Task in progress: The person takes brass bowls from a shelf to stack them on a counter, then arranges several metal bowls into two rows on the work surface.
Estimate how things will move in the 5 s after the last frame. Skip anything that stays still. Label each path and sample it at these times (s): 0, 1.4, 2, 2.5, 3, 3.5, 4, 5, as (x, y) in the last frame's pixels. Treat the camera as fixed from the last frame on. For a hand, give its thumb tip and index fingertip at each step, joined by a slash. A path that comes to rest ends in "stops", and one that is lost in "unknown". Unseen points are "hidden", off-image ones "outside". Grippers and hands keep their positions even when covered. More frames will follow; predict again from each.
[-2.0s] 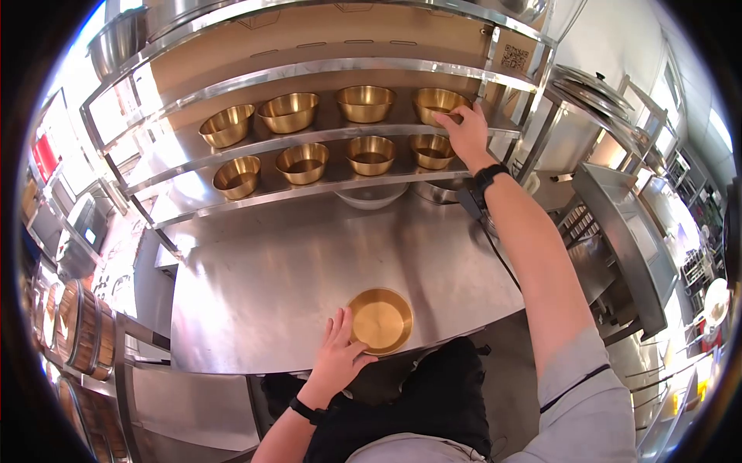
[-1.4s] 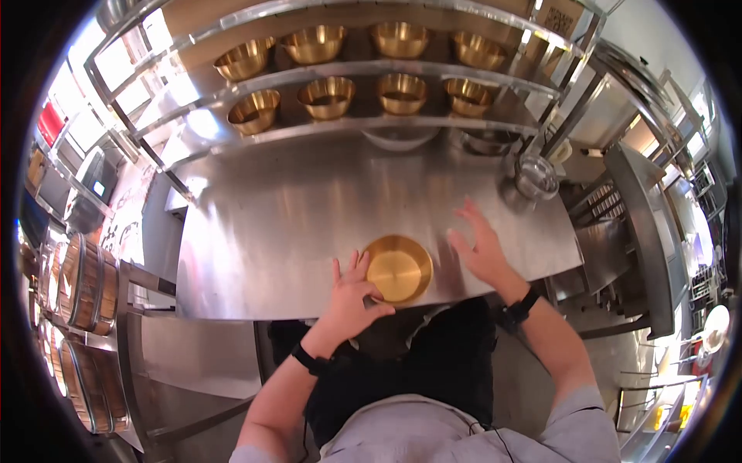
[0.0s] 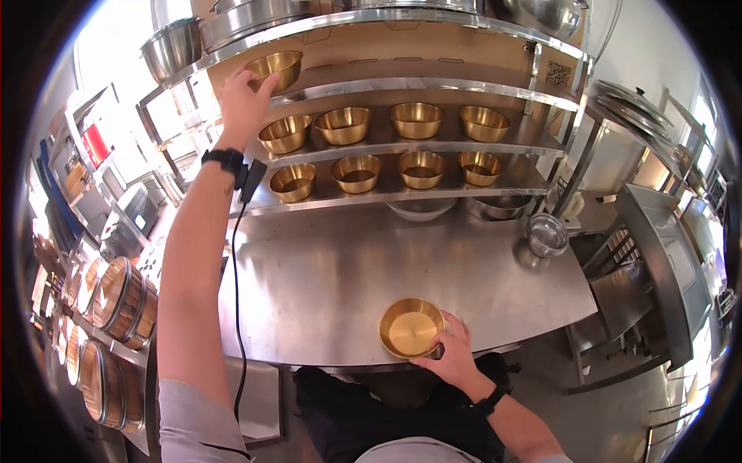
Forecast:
brass bowl: (412, 328) (344, 66) stops
brass bowl: hidden (409, 333) (438, 54) (432, 58) (422, 64) stops
steel bowl: (546, 234) (546, 234) (546, 234) (546, 234) (548, 233) (461, 302) (416, 336) (314, 256)
left hand: (278, 76)/(259, 84) (401, 365)/(390, 355) (438, 69)/(413, 57) (441, 58)/(413, 39) (420, 337)/(419, 311) (402, 363)/(397, 336) (406, 370)/(403, 357) (316, 271)/(311, 268)
right hand: (415, 361)/(434, 347) (340, 67)/(370, 45) (531, 337)/(540, 322) (553, 325)/(565, 311) (537, 250)/(550, 249) (466, 337)/(479, 323) (429, 371)/(453, 318) (422, 370)/(443, 350)

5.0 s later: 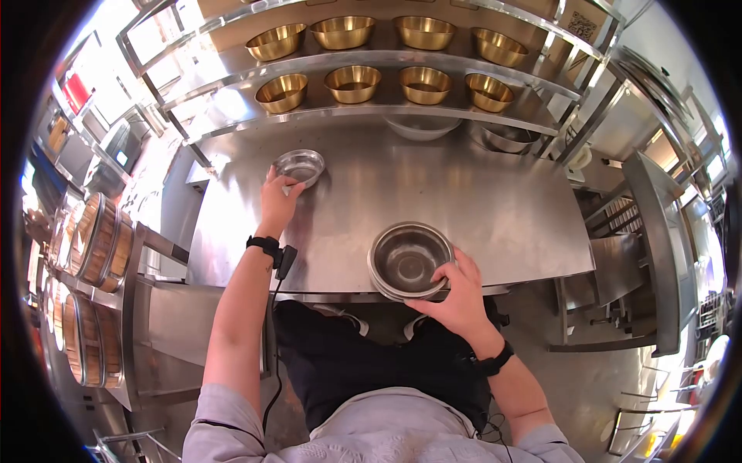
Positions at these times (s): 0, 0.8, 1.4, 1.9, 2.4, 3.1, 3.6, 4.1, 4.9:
dark steel bowl: (410, 260) (535, 185) (544, 176) stops
steel bowl: hidden (409, 262) (408, 259) (366, 159) (369, 164) stops
steel bowl: hidden hidden hidden (409, 262) (423, 255) (496, 170) stops
steel bowl: hidden hidden hidden hidden (398, 281) (410, 264) (445, 176) (445, 166) (438, 168)
left hand: (301, 186)/(295, 183) (396, 305)/(393, 283) (399, 305)/(391, 284) (374, 182)/(360, 174) (372, 193)/(349, 168) (394, 305)/(392, 290) (426, 205)/(424, 197) (437, 191)/(433, 181) (394, 305)/(386, 268)
right hand: (413, 302)/(438, 281) (528, 200)/(542, 199) (486, 243)/(498, 220) (417, 303)/(433, 279) (433, 293)/(448, 269) (485, 192)/(507, 177) (458, 253)/(476, 230) (458, 254)/(477, 232) (416, 306)/(428, 284)

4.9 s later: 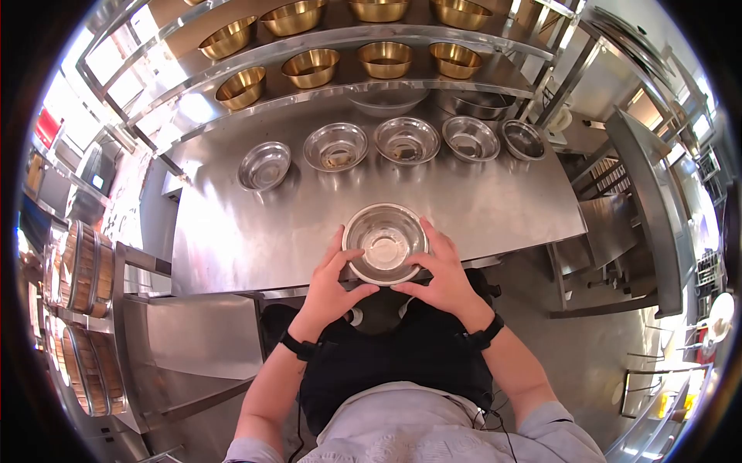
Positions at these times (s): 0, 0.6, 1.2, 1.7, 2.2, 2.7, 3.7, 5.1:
steel bowl: (385, 243) (395, 236) (538, 184) stops
steel bowl: hidden (371, 270) (388, 243) (269, 222) (260, 227) stops
steel bowl: hidden hidden hidden (386, 246) (385, 241) (478, 196) (484, 197) (484, 197)
steel bowl: hidden hidden hidden hidden (372, 275) (372, 275) (347, 221) (336, 223)
steel bowl: hidden hidden hidden hidden hidden hidden (389, 256) (416, 218)
left hand: (376, 289)/(363, 252) (380, 288)/(350, 236) (381, 287)/(364, 270) (278, 258)/(263, 253) (275, 263)/(253, 243) (379, 297)/(369, 268) (341, 264)/(324, 252) (317, 227)/(282, 231)
right hand: (399, 289)/(409, 264) (409, 276)/(420, 259) (531, 206)/(544, 202) (397, 286)/(411, 253) (392, 281)/(408, 262) (470, 228)/(486, 224) (395, 296)/(412, 259) (426, 215)/(476, 199)

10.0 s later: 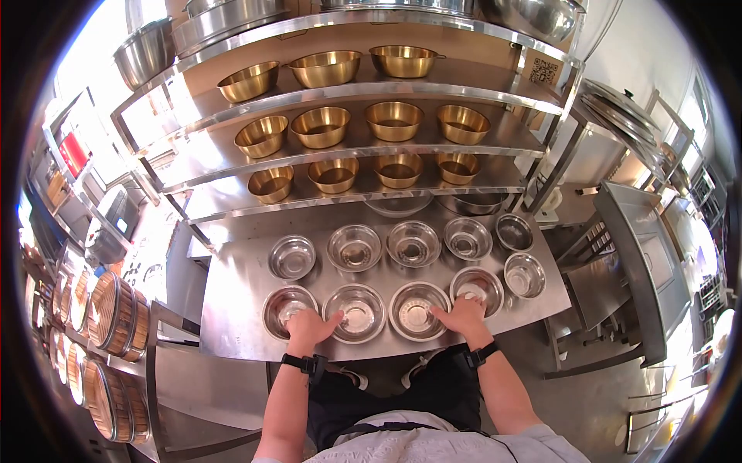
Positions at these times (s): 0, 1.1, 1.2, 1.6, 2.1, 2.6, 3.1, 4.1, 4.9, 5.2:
steel bowl: (290, 313) (290, 313) (290, 313) (290, 313) (290, 313) (290, 313) (290, 313) (290, 314) (409, 305) (422, 309)
steel bowl: (477, 292) (477, 292) (477, 292) (477, 292) (477, 292) (477, 292) (477, 292) (420, 309) (432, 322) hidden
left hand: (342, 315)/(311, 322) (342, 315)/(312, 323) (342, 315)/(312, 322) (342, 316)/(312, 322) (342, 316)/(312, 322) (342, 313)/(311, 323) (311, 336)/(284, 319) (303, 342)/(284, 336) (406, 343)/(389, 324) (420, 344)/(406, 321)

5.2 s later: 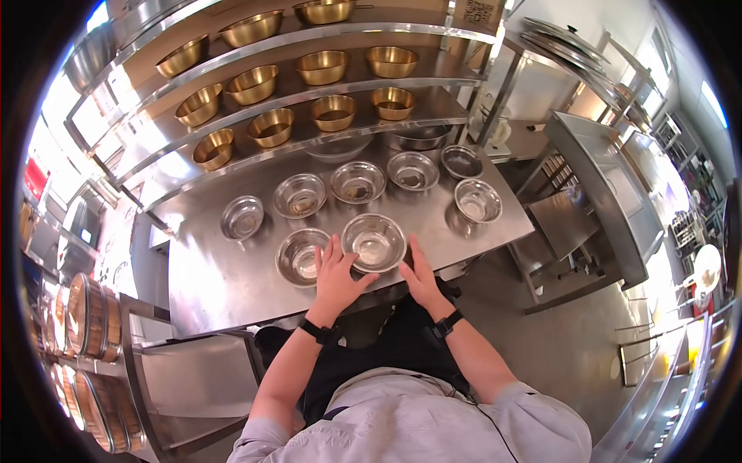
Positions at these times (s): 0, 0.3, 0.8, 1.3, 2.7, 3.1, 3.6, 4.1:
steel bowl: (305, 257) (305, 257) (307, 258) (307, 258) (310, 249) (369, 241) stops
left hand: (376, 277)/(358, 255) (355, 286)/(336, 253) (321, 289)/(294, 265) (320, 288)/(293, 267) (318, 281)/(297, 268) (369, 272)/(353, 253) (342, 270)/(326, 249) (337, 268)/(324, 252)

